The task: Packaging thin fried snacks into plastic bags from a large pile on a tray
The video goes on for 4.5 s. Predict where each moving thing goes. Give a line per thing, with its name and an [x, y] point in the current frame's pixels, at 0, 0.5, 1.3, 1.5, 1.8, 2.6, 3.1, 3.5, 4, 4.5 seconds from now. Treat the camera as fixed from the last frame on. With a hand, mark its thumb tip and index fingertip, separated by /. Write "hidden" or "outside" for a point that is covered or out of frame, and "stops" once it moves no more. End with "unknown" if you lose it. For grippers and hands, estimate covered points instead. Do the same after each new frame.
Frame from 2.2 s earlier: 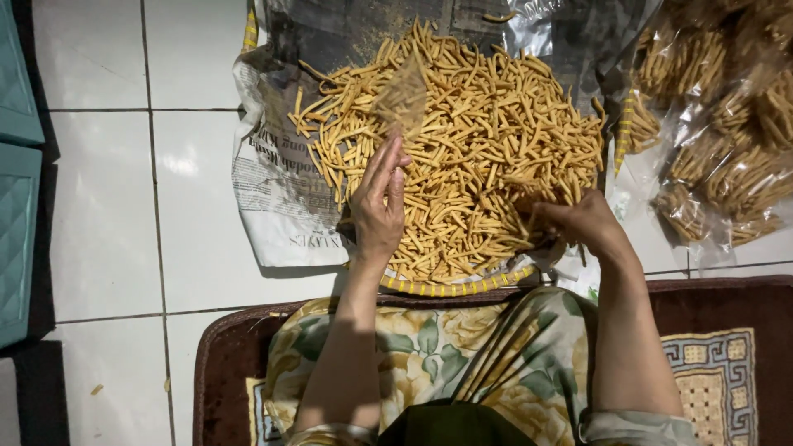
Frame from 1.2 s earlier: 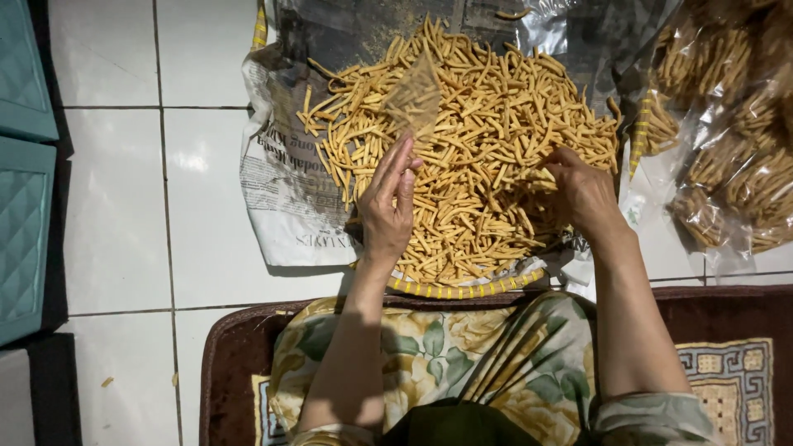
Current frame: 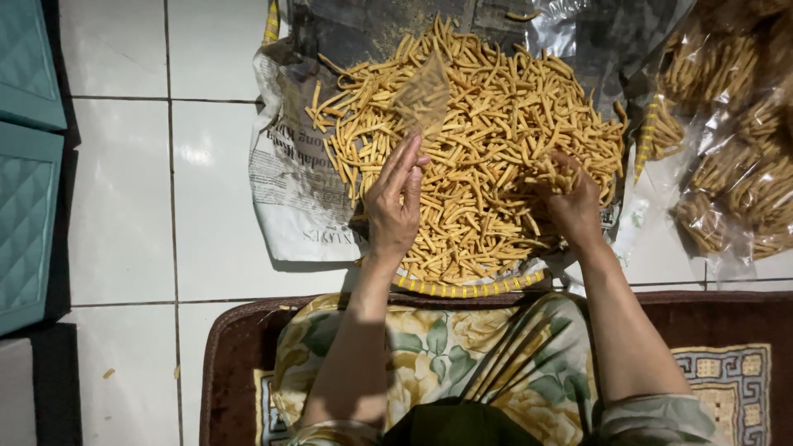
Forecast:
clear plastic bag: [421, 94] [378, 89] [371, 86] [373, 85] [369, 84] [380, 89] [379, 87] [375, 87] [369, 85] [374, 88]
handful of fried snack sticks: [556, 177] [582, 147] [519, 179] [514, 139] [484, 139] [542, 153] [506, 203] [561, 135] [498, 131] [487, 154]
left hand: [414, 172]/[417, 140] [373, 161]/[366, 125] stops
right hand: [546, 189]/[558, 147] [538, 159]/[554, 147] [523, 200]/[514, 169] [511, 168]/[514, 146] [493, 158]/[489, 144] [533, 169]/[533, 148] [509, 236]/[519, 218] [525, 159]/[536, 145] [487, 167]/[501, 153] [481, 175]/[497, 158]

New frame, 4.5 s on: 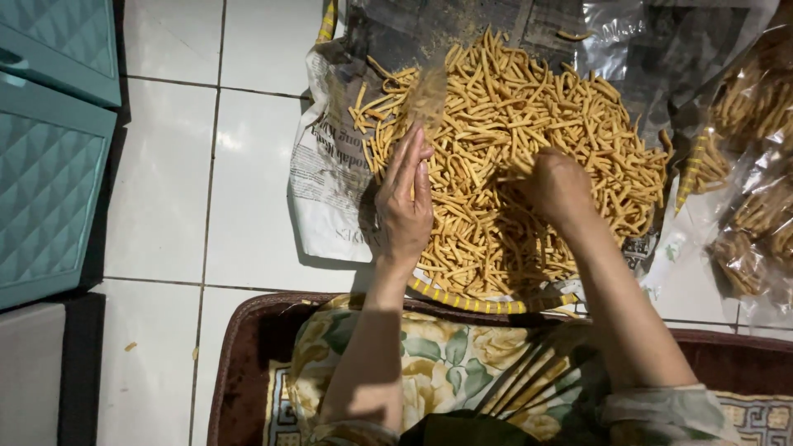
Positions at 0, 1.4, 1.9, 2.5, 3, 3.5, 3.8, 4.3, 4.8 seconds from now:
clear plastic bag: [428, 95] [423, 90] [413, 90] [409, 87] [390, 85] [376, 92] [375, 107] [410, 103] [417, 97]
handful of fried snack sticks: [525, 170] [567, 131] [540, 109] [544, 67] [525, 52] [491, 122] [433, 173] [461, 162] [458, 209]
left hand: [418, 166]/[421, 132] [414, 162]/[414, 126] [407, 162]/[405, 125] [406, 160]/[402, 122] [395, 158]/[386, 119] [379, 161]/[372, 124] [366, 173]/[379, 132] [411, 172]/[413, 133] [394, 163]/[421, 126]
right hand: [517, 191]/[535, 175] [527, 151]/[542, 130] [511, 137]/[524, 123] [510, 96]/[528, 86] [505, 83]/[509, 68] [486, 82]/[481, 86] [437, 142]/[433, 153] [446, 148]/[443, 154] [443, 225]/[446, 212]

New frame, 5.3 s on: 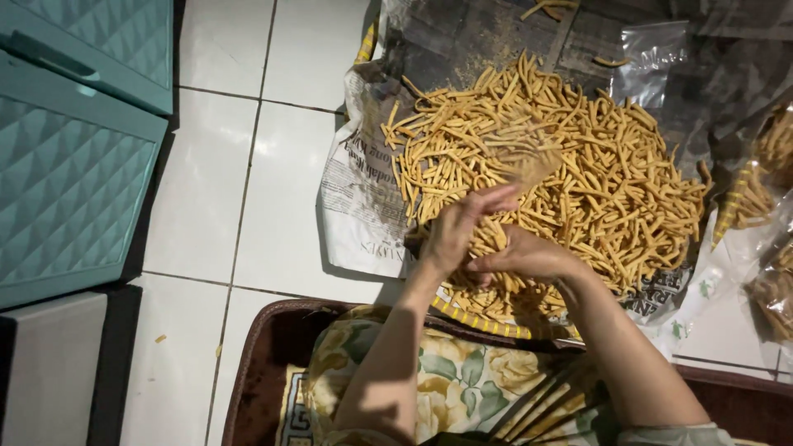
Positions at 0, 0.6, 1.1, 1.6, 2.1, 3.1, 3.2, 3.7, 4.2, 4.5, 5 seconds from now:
clear plastic bag: [522, 151] [531, 170] [498, 144] [467, 132] [473, 144] [483, 138] [483, 137] [480, 136] [478, 136] stops
handful of fried snack sticks: [488, 239] [484, 248] [669, 190] [677, 197] [758, 219] [536, 210] [540, 219] [655, 199] [570, 223] [657, 195] [559, 216]
left hand: [479, 199]/[515, 188] [503, 213]/[509, 196] [465, 198]/[474, 177] [446, 187]/[454, 177] [438, 185]/[451, 165] [450, 189]/[460, 163] [450, 188]/[459, 162] [447, 187]/[456, 162] stops
right hand: [464, 265]/[465, 231] [463, 271]/[464, 243] [631, 214]/[651, 197] [641, 214]/[647, 196] [751, 191]/[753, 194] [535, 242]/[541, 204] [541, 242]/[540, 214] [620, 218]/[641, 210] [564, 256]/[571, 230] [631, 214]/[637, 196] [565, 232]/[553, 209]

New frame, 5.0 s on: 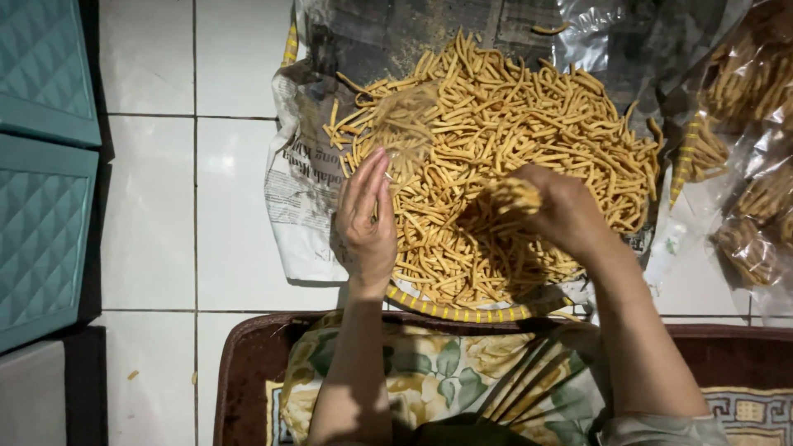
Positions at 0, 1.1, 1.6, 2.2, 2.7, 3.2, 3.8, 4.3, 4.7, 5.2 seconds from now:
clear plastic bag: [404, 126] [358, 119] [343, 117] [339, 115] [331, 112] stops
handful of fried snack sticks: [513, 197] [442, 220] [458, 199] [449, 151] [413, 168] [446, 129] [389, 183] [453, 136] [388, 191] [443, 176]
left hand: [385, 181]/[386, 156] [351, 177]/[337, 151] [339, 182]/[319, 156] [338, 181]/[314, 156] [329, 182]/[305, 156] stops
right hand: [521, 212]/[506, 190] [447, 240]/[436, 206] [469, 210]/[459, 194] [453, 185]/[450, 153] [420, 196]/[416, 170] [451, 148]/[455, 123] [396, 202]/[385, 179] [426, 167]/[447, 149] [394, 216]/[394, 194] [425, 179]/[434, 172]

